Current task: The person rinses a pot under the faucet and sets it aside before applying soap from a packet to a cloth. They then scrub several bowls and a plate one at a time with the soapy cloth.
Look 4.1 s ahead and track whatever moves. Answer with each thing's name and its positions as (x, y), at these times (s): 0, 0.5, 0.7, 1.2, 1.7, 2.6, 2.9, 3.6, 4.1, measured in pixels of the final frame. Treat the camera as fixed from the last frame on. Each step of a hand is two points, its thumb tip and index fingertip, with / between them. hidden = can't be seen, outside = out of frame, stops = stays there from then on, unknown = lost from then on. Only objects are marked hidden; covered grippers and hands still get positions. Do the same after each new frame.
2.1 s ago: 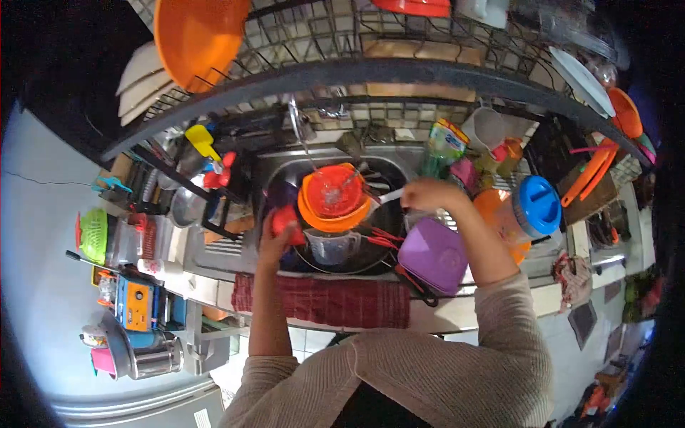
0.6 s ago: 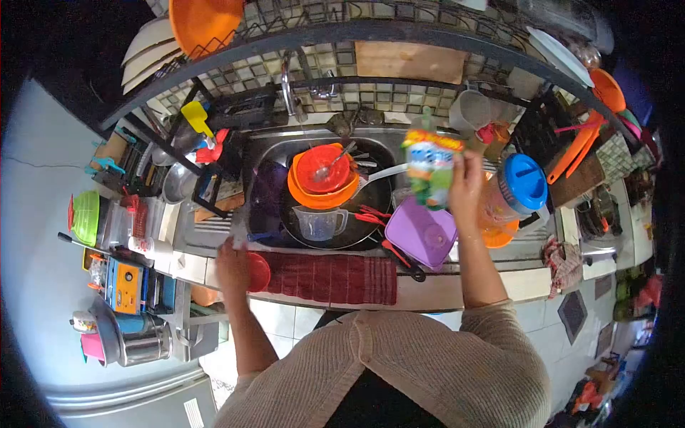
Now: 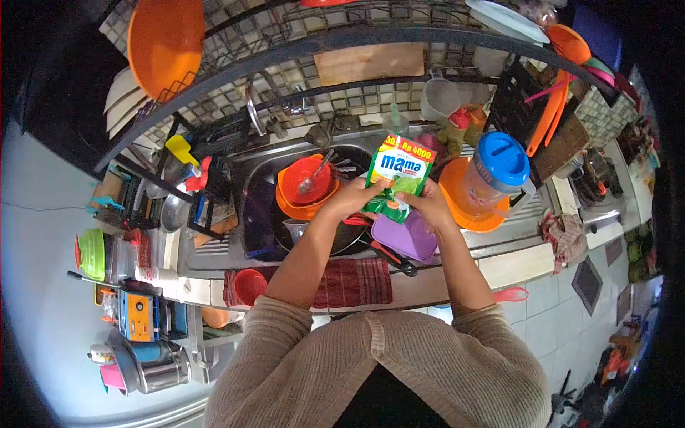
green dish soap packet: (397, 178) (418, 173) (414, 170) (401, 163) (413, 150) (412, 150) (413, 153) (401, 148) (343, 135)
left hand: (388, 183)/(390, 188) (413, 177)/(413, 174) (418, 169)/(415, 165) (409, 158)/(397, 160) (426, 147)/(406, 148) (425, 141)/(417, 137) (427, 138)/(418, 138) (422, 134)/(409, 131) (342, 127)/(334, 120)
right hand: (400, 194)/(402, 176) (425, 176)/(424, 167) (421, 178)/(419, 170) (419, 163)/(415, 166) (423, 147)/(420, 148) (427, 138)/(421, 145) (432, 136)/(423, 139) (428, 131)/(423, 134) (415, 140)/(422, 139)

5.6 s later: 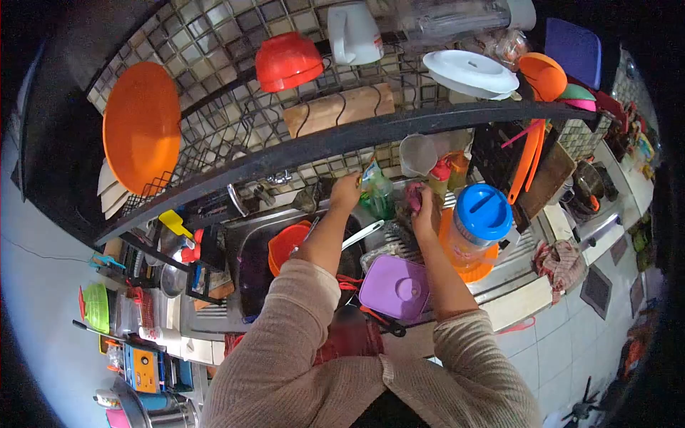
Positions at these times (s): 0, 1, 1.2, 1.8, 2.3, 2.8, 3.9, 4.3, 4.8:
small red plastic bowl: hidden (230, 363) (230, 363) (246, 348) (242, 331) (233, 327) stops
pink washing cloth: (414, 197) (310, 235) (275, 277) (239, 312) (244, 324) (233, 325) (232, 322) (247, 327) (233, 332)
left hand: (363, 186)/(359, 179) (301, 305)/(310, 306) (223, 331)/(231, 329) (241, 348)/(241, 342) (244, 333)/(249, 314) (235, 327)/(243, 313) (220, 322)/(237, 317) (223, 327)/(233, 314) (221, 324)/(239, 317)
right hand: (421, 206)/(420, 190) (320, 228)/(314, 218) (276, 269)/(275, 261) (226, 307)/(229, 299) (227, 313)/(235, 316) (235, 336)/(235, 329) (235, 332)/(234, 327) (237, 320)/(237, 319) (232, 335)/(229, 326)

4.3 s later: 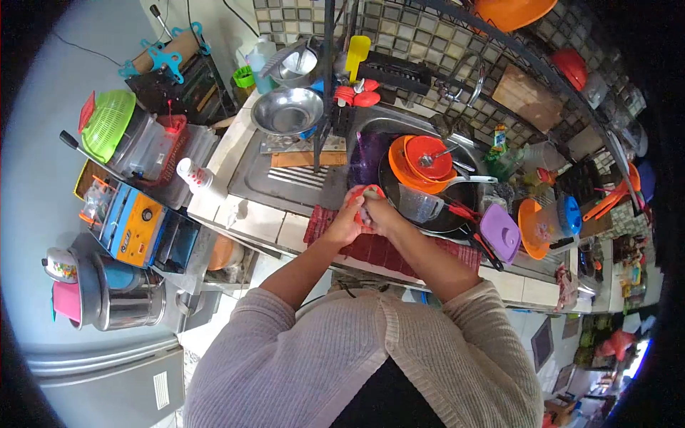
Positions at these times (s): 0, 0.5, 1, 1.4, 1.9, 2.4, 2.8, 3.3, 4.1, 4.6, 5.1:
small red plastic bowl: (364, 205) (365, 206) (380, 210) (387, 217) (363, 213) (351, 222) (351, 221) (347, 219) (359, 207) (354, 210) (356, 212)
pink washing cloth: (365, 210) (361, 209) (391, 185) (393, 196) (366, 217) (351, 217) (349, 215) (345, 211) (361, 223) (369, 179) (363, 191)
left hand: (358, 197)/(365, 188) (347, 193)/(370, 194) (349, 201)/(378, 196) (357, 208)/(385, 203) (340, 212)/(360, 205) (330, 216)/(352, 208) (331, 214)/(355, 206) (325, 213)/(350, 204) (336, 210)/(356, 204) (318, 212)/(354, 193) (322, 207)/(357, 193)
right hand: (357, 197)/(351, 197) (358, 212)/(357, 199) (379, 187)/(378, 177) (381, 181)/(387, 195) (373, 223)/(361, 224) (349, 226)/(339, 214) (348, 219)/(339, 212) (346, 215)/(338, 207) (359, 225)/(351, 212) (365, 190)/(355, 170) (356, 175)/(367, 186)

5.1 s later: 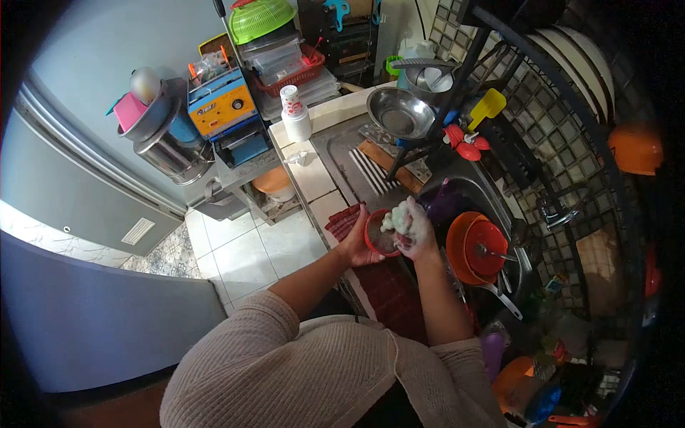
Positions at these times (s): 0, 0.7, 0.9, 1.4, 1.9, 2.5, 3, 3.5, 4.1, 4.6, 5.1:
small red plastic bowl: (383, 232) (382, 229) (388, 232) hidden hidden (394, 252) (411, 247) (435, 260) (432, 237) (422, 237) (423, 247)
pink washing cloth: (400, 219) (393, 233) (413, 223) (375, 237) (388, 247) (415, 241) (432, 244) (485, 236) (493, 259) (513, 256) (504, 266)
metal spoon: (493, 254) (493, 254) (493, 254) (493, 254) (493, 254) (493, 254) (493, 254) (493, 254) (482, 256) (497, 248) (493, 268)
left hand: (363, 206)/(398, 220) (371, 208)/(399, 222) (368, 211)/(399, 223) (371, 229)/(387, 232) (378, 215)/(397, 230) (381, 216)/(393, 226) (400, 208)/(420, 218) (429, 257)/(424, 252) (414, 245)/(418, 239) (415, 228)/(413, 225) (422, 230)/(417, 226)
right hand: (407, 203)/(407, 218) (372, 237)/(375, 230) (396, 215)/(395, 222) (361, 242)/(366, 231) (371, 252)/(371, 247) (409, 229)/(408, 226) (418, 243)/(407, 229) (471, 234)/(479, 233) (489, 266)/(492, 265) (506, 264)/(510, 257) (496, 271)/(498, 269)

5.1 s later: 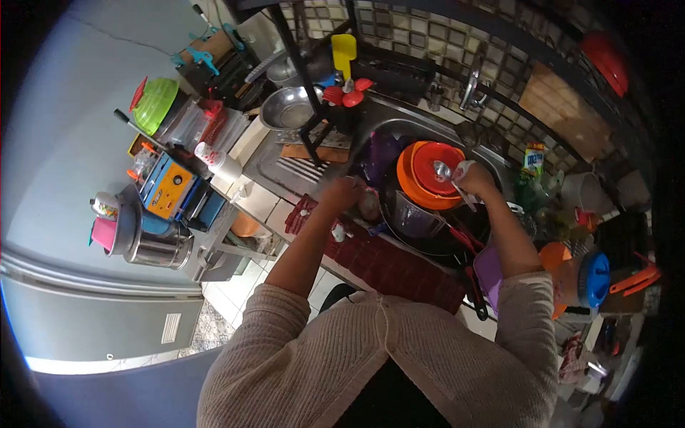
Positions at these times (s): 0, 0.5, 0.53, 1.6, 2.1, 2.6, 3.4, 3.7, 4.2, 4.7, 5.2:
pink washing cloth: (462, 172) (502, 173) (504, 174) (434, 176) (446, 175) (424, 197) (409, 161) (399, 180) (396, 169) (389, 159) (381, 175)
medium red plastic bowl: (438, 168) (438, 168) (438, 168) (440, 163) (427, 175) (394, 168) (392, 171) (395, 160) (390, 157) (377, 160) (391, 181)
left hand: (362, 188)/(358, 187) (423, 224)/(417, 213) (423, 223)/(417, 213) (381, 207)/(382, 201) (380, 211)/(382, 206) (385, 169)/(399, 171) (378, 187)/(383, 176) (385, 167)/(382, 172) (375, 168)/(376, 162) (356, 163)/(372, 161) (368, 181)/(380, 177)
right hand: (458, 182)/(459, 178) (488, 162)/(492, 179) (489, 165)/(493, 181) (438, 187)/(437, 183) (439, 179)/(443, 175) (412, 207)/(414, 200) (402, 175)/(394, 168) (382, 182)/(387, 170) (378, 169)/(382, 165) (380, 171)/(381, 166) (376, 187)/(374, 178)

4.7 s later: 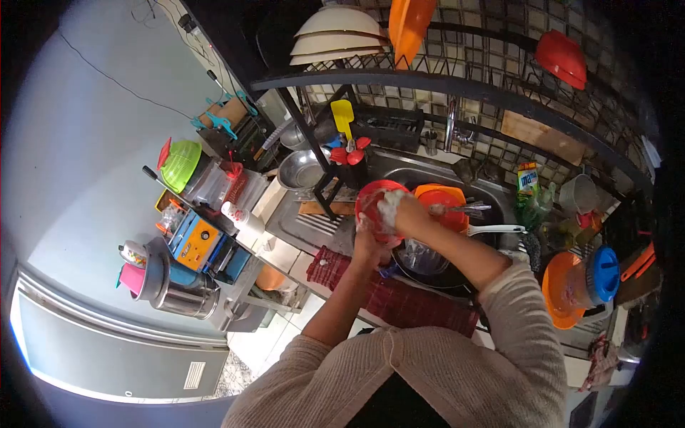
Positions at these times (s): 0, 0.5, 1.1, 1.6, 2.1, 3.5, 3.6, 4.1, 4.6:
pink washing cloth: (391, 207) (386, 221) (420, 207) (461, 206) (447, 219) (435, 212) (437, 212) (446, 218) (436, 224)
medium red plastic bowl: (381, 209) (396, 226) (374, 227) (364, 236) stops
red plastic plate: (444, 210) (444, 210) (444, 210) (444, 210) (444, 210) (437, 201) (437, 201) (424, 218) (399, 221)
left hand: (362, 213)/(377, 210) (375, 228)/(386, 223) (365, 233)/(363, 228) (348, 240)/(343, 224) (347, 236)/(339, 221) (338, 237)/(331, 224) (337, 237)/(331, 224) (341, 236)/(335, 226) (383, 224)/(400, 221)
right hand: (384, 218)/(384, 214) (383, 232)/(380, 225) (413, 213)/(412, 209) (456, 217)/(460, 209) (444, 227)/(443, 227) (438, 223)/(437, 215) (440, 226)/(440, 217) (443, 220)/(443, 212) (426, 229)/(423, 224)

